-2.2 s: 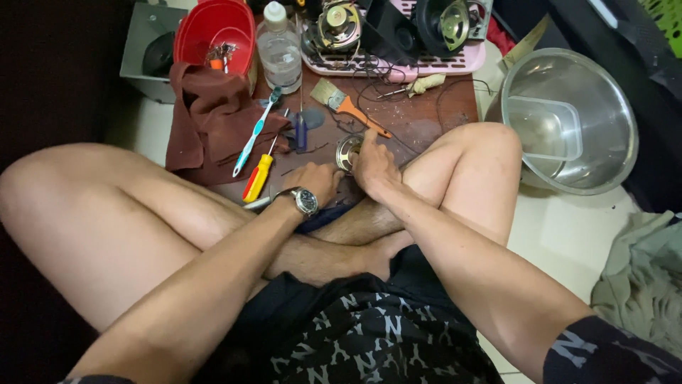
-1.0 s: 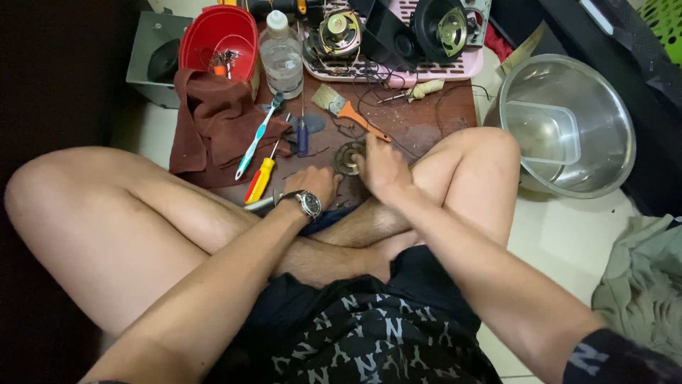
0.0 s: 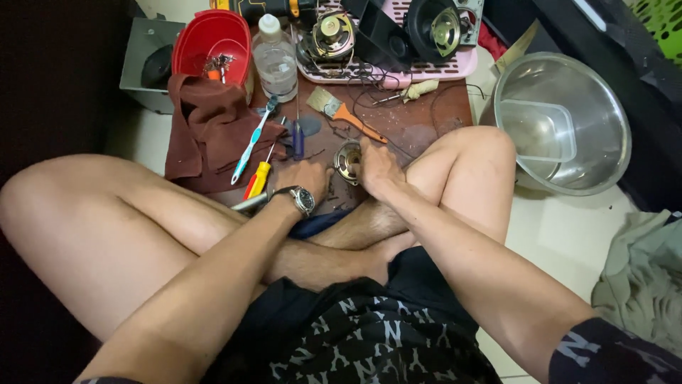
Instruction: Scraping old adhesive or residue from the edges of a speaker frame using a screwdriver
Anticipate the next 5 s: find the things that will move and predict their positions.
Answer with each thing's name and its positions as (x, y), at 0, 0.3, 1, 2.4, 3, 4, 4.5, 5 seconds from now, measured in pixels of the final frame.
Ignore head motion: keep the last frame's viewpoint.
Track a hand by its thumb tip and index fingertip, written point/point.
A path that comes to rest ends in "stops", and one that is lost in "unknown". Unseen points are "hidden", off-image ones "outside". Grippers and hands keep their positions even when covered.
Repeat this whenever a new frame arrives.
silver metal-handled scraping tool: (252, 202) (241, 193) (253, 201) (258, 207) (253, 206) (261, 212) (255, 208) (253, 206)

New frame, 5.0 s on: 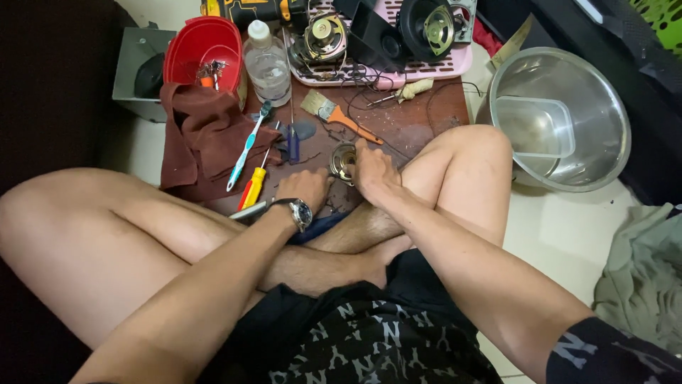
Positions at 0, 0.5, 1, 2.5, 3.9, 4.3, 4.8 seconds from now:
silver metal-handled scraping tool: (250, 211) (251, 212) (257, 213) (247, 206) (239, 201) (241, 205) (241, 206)

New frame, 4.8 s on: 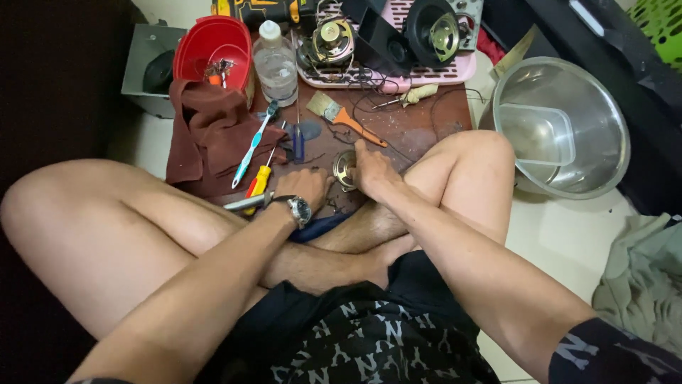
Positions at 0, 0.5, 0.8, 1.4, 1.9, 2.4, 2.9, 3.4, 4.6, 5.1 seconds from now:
silver metal-handled scraping tool: (248, 202) (252, 206) (249, 201) (251, 205) (252, 207) (250, 206) (254, 212) (254, 215) (260, 215) (253, 209)

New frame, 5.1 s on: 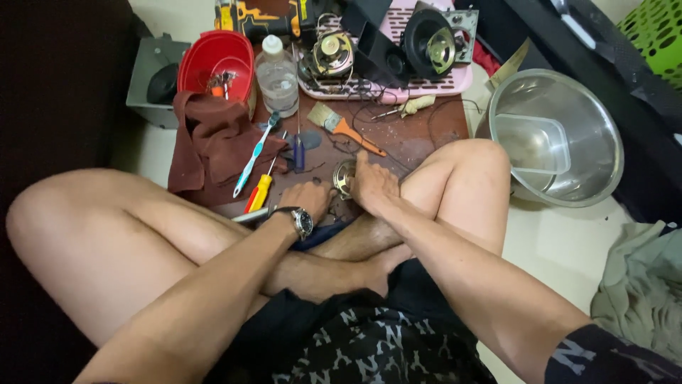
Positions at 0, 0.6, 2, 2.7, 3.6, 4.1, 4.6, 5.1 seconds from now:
silver metal-handled scraping tool: (253, 215) (257, 218) (258, 220) stops

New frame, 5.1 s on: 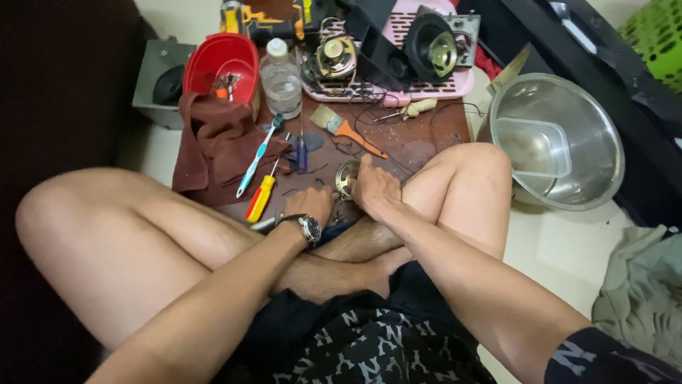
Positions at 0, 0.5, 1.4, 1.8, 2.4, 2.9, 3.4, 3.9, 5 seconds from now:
silver metal-handled scraping tool: (264, 223) (262, 221) (255, 214) (251, 207) (263, 217) stops
right hand: (354, 182)/(367, 169) (354, 181)/(367, 169) (352, 181)/(368, 164) (351, 180)/(363, 158) (353, 180)/(364, 157) (355, 177)/(368, 155) (354, 178)/(367, 155) (355, 178)/(365, 161) (355, 179)/(365, 165)

